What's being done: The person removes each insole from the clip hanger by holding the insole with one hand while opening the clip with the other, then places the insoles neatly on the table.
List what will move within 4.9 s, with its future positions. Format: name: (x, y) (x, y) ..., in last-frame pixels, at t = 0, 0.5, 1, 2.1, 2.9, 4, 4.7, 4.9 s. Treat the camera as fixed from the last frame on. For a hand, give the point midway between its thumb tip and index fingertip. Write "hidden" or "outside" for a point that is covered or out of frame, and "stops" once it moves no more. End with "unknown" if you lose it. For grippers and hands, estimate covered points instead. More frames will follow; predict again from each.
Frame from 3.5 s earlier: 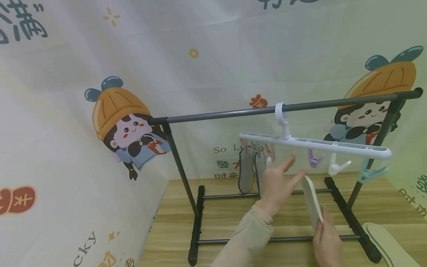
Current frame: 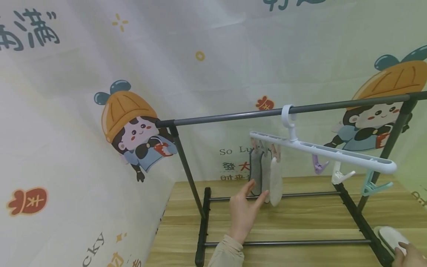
left hand: (253, 181) (252, 181) (250, 181) (245, 179) (249, 175) (268, 156) (272, 154) (273, 157)

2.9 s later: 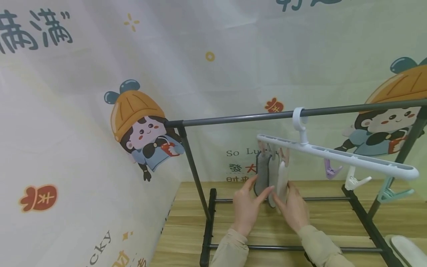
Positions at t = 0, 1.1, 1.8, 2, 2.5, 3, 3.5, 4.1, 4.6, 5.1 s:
white insole: (282, 183) (286, 189) (287, 192) (288, 193) (287, 193) (286, 193) (285, 195) (287, 196) (292, 201) (302, 208)
pale blue clip hanger: (318, 151) (321, 150) (322, 149) (323, 149) (324, 147) (322, 142) (317, 139) stops
left hand: (257, 178) (276, 159) (280, 157) (281, 159) (281, 162) (279, 162) (277, 162) stops
right hand: (272, 183) (275, 190) (275, 193) (276, 193) (276, 194) (274, 195) (273, 197) (276, 197) (284, 198) (296, 210)

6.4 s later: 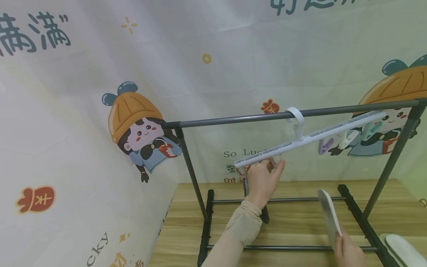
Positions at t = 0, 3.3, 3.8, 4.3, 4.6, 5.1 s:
white insole: (330, 220) hidden hidden (396, 242) stops
gray insole with dark backing: (246, 188) (254, 179) (255, 178) (258, 178) stops
pale blue clip hanger: (309, 139) (311, 150) stops
left hand: (270, 163) (252, 192) (248, 193) (244, 192) (242, 189) (241, 187)

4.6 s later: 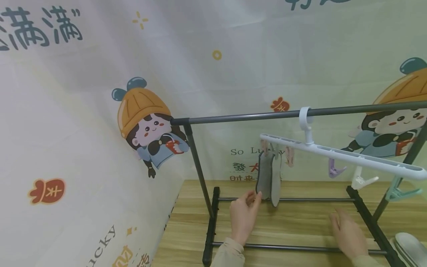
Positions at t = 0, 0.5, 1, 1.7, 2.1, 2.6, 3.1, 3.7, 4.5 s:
gray insole with dark backing: (276, 179) (276, 179) (276, 179) (277, 176) (277, 176) (277, 172) (277, 177) (279, 181) (275, 191)
gray insole with dark backing: (264, 176) (266, 175) (266, 175) (266, 175) (266, 175) (266, 175) (263, 176) (261, 177) (253, 172)
pale blue clip hanger: (324, 151) (324, 151) (324, 151) (324, 151) (324, 151) (324, 151) (324, 151) (324, 151) (325, 141)
left hand: (249, 187) (248, 185) (247, 184) (246, 185) (245, 185) (245, 186) (248, 185) (254, 181) (265, 166)
right hand: (319, 204) (286, 190) (274, 181) (268, 175) (266, 172) (269, 174) (271, 178) (274, 185) (268, 194)

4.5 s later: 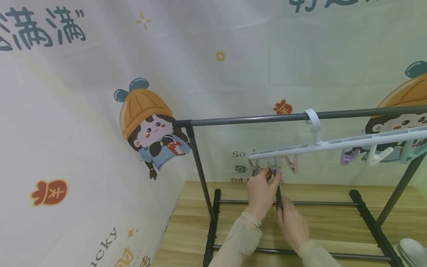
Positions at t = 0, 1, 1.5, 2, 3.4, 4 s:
gray insole with dark backing: (278, 195) (276, 201) (276, 202) (279, 205) (313, 208) (342, 213)
pale blue clip hanger: (330, 145) (326, 141) (325, 141) (324, 142) stops
right hand: (270, 197) (267, 202) (267, 202) (270, 202) (307, 215) (333, 219)

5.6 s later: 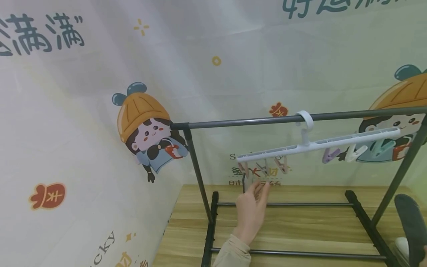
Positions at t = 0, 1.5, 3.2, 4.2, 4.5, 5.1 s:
gray insole with dark backing: (248, 183) (252, 184) (252, 181) (254, 180) stops
left hand: (255, 178) (248, 190) (243, 194) (239, 193) stops

